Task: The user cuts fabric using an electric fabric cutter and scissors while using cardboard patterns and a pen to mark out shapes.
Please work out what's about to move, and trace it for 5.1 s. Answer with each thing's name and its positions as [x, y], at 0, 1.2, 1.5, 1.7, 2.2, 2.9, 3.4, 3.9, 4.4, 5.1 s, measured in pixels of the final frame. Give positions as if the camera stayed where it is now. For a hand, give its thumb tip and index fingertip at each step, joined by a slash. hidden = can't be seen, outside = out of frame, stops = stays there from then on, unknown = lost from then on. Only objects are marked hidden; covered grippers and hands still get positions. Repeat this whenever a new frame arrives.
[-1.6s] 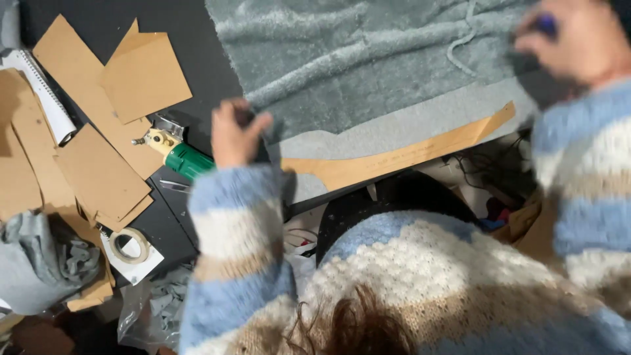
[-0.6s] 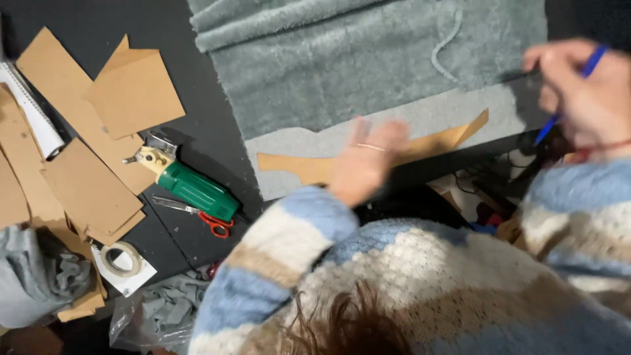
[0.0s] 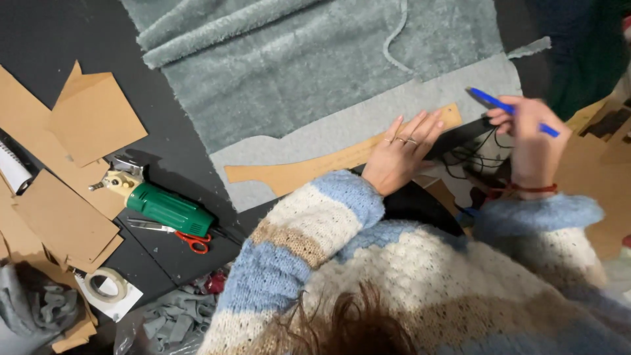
long curved cardboard pattern: [345, 160] [338, 168] [351, 153] [344, 157] [324, 159] [342, 145] [329, 155] [328, 155] [320, 150] [273, 151]
blue pen: [513, 111] [460, 129] [474, 112] [476, 106] [439, 109] [312, 133] [425, 115] [526, 70] [283, 100] [231, 105]
left hand: [432, 164]/[440, 123] [429, 173]/[439, 137] [349, 186]/[338, 155] [304, 175]/[277, 159] [304, 156]/[247, 156] [316, 156]/[244, 151] [315, 158]/[243, 156] [310, 157]/[239, 159] [316, 149]/[249, 149] [302, 145]/[256, 142]
right hand: [532, 104]/[505, 102] [444, 118]/[436, 111] [456, 105]/[450, 98] [453, 99]/[448, 93] [396, 105]/[389, 98] [288, 145]/[284, 142] [400, 122]/[398, 117] [499, 74]/[493, 70] [264, 134]/[258, 126] [213, 135]/[216, 132]

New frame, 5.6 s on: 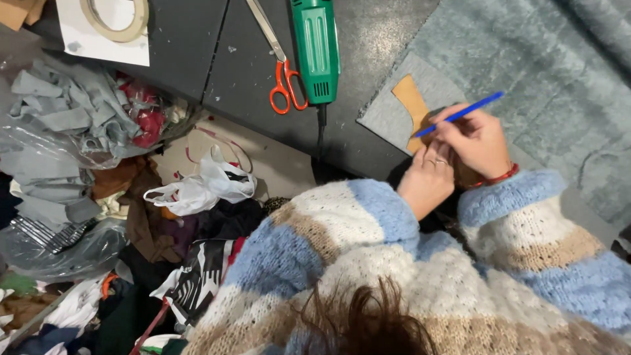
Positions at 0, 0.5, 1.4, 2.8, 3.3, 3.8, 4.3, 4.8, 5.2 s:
long curved cardboard pattern: [414, 106] [414, 112] [458, 201] hidden hidden hidden hidden hidden hidden
blue pen: [458, 114] [440, 99] [593, 55] stops
green electric fabric cutter: [314, 41] [314, 41] [314, 41] [314, 41] [441, 65] [460, 84] [549, 267] [549, 249] [555, 245]
left hand: [448, 161]/[445, 153] [440, 160]/[443, 153] [448, 197]/[461, 177] [424, 257]/[433, 234] [402, 225]/[399, 197] [367, 180]/[361, 175] [510, 196]/[533, 187] [520, 206]/[552, 191] [521, 206]/[551, 193]
right hand: [441, 124]/[440, 119] [426, 117]/[424, 106] [499, 225]/[513, 214] [460, 257]/[474, 249] [431, 101]/[466, 73] [461, 102]/[465, 83] [524, 265]/[524, 258] [527, 245]/[528, 243] [531, 241]/[528, 244]

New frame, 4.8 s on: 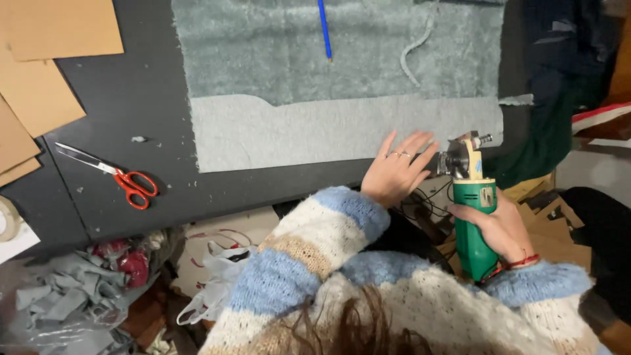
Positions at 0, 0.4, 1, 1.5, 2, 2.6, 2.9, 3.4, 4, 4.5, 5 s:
green electric fabric cutter: [473, 207] [473, 202] [479, 182] [512, 156] [503, 113] [444, 106] [402, 107] [345, 114] [327, 117] [290, 118] [239, 109]
left hand: [427, 172]/[436, 142] [425, 172]/[435, 146] [428, 172]/[438, 145] [425, 165]/[436, 141] [429, 163]/[437, 136] [425, 152]/[434, 130] [424, 150]/[434, 129] [426, 148]/[438, 125] [302, 145]/[302, 138] stops
right hand: [459, 209]/[466, 199] [460, 202]/[467, 201] [466, 182]/[473, 177] [520, 180]/[516, 141] [546, 137]/[525, 104] [497, 120]/[476, 90] [456, 120]/[437, 89] [396, 124]/[378, 95] [376, 124]/[358, 86] [339, 122]/[329, 92] [286, 114]/[283, 87]

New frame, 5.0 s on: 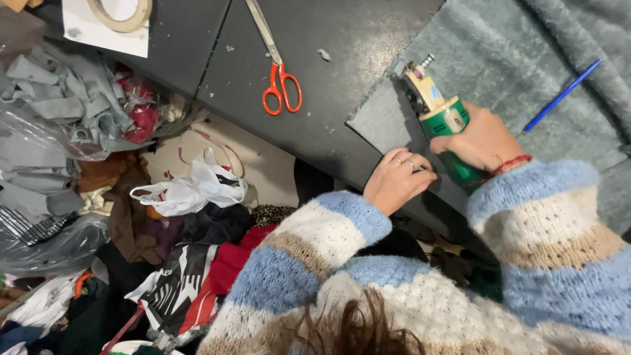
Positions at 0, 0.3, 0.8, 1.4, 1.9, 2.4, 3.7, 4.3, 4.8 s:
green electric fabric cutter: [444, 120] [422, 85] [473, 256] [425, 248] [432, 243] [434, 241] [471, 187] [463, 169] [434, 220]
grey fabric corner scrap: hidden hidden hidden hidden hidden hidden [421, 168] [422, 166] [449, 76]
left hand: [428, 179]/[430, 177] [437, 182]/[433, 178] [412, 195]/[428, 176] [407, 200]/[427, 182] [399, 201]/[419, 184] [398, 199]/[416, 185] [406, 197]/[421, 184] [406, 182]/[420, 172] [433, 108]/[435, 104]
right hand: [438, 148]/[449, 126] [409, 116]/[432, 88] [442, 269]/[459, 250] [400, 250]/[417, 248] [416, 246]/[424, 240] [420, 246]/[428, 238] [466, 211]/[473, 182] [458, 196]/[462, 165] [410, 214]/[422, 211]

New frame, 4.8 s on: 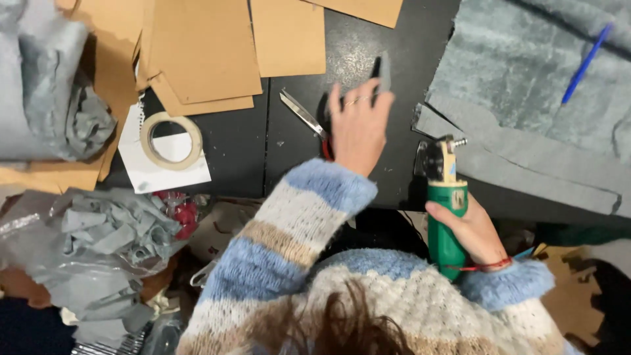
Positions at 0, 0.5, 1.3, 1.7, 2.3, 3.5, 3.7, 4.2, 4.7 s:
green electric fabric cutter: [446, 205] [432, 193] [436, 191] [436, 189] [437, 187] [444, 173] [447, 170] [451, 169] [444, 231]
grey fabric corner scrap: [383, 74] [413, 91] [421, 93] [424, 89] [422, 92] [425, 95] [427, 95] [419, 100] [404, 77]
left hand: [384, 108]/[384, 104] [416, 124]/[409, 122] [416, 132]/[414, 129] [422, 128]/[414, 127] [419, 133]/[414, 133] [418, 134]/[414, 133] [418, 137]/[414, 135] [407, 137]/[401, 131] [384, 106]/[388, 88]
right hand: [416, 211]/[433, 200] [410, 188]/[426, 191] [415, 181]/[429, 191] [414, 181]/[427, 191] [415, 177]/[428, 189] [426, 158]/[434, 174] [431, 155]/[439, 170] [435, 155]/[443, 167] [422, 241]/[442, 219]

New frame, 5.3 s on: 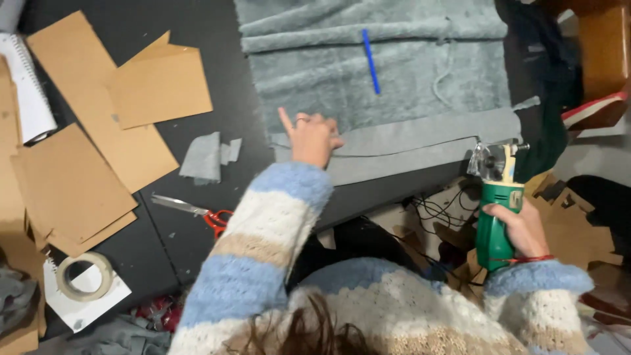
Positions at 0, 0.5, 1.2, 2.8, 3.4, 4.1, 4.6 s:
green electric fabric cutter: [499, 204] [505, 188] [497, 157] hidden hidden [499, 156] [499, 156]
red-handled scissors: [202, 213] [202, 213] [202, 213] [202, 213] [241, 241] [382, 266] [452, 259]
curved grey fabric pattern piece: [389, 163] [389, 163] [389, 163] hidden hidden [382, 203] [315, 238]
long grey fabric offcut strip: [414, 133] [444, 136] [423, 179] outside hidden hidden hidden
left hand: [340, 141]/[333, 133] [344, 145]/[336, 144] [335, 215]/[330, 210] outside outside [298, 193]/[279, 180] [218, 262]/[212, 251]
right hand: [491, 210]/[492, 203] [499, 194]/[497, 186] [491, 167]/[486, 156] [323, 158]/[332, 154] [289, 216]/[286, 196] [403, 264]/[402, 253] [449, 258]/[452, 247]

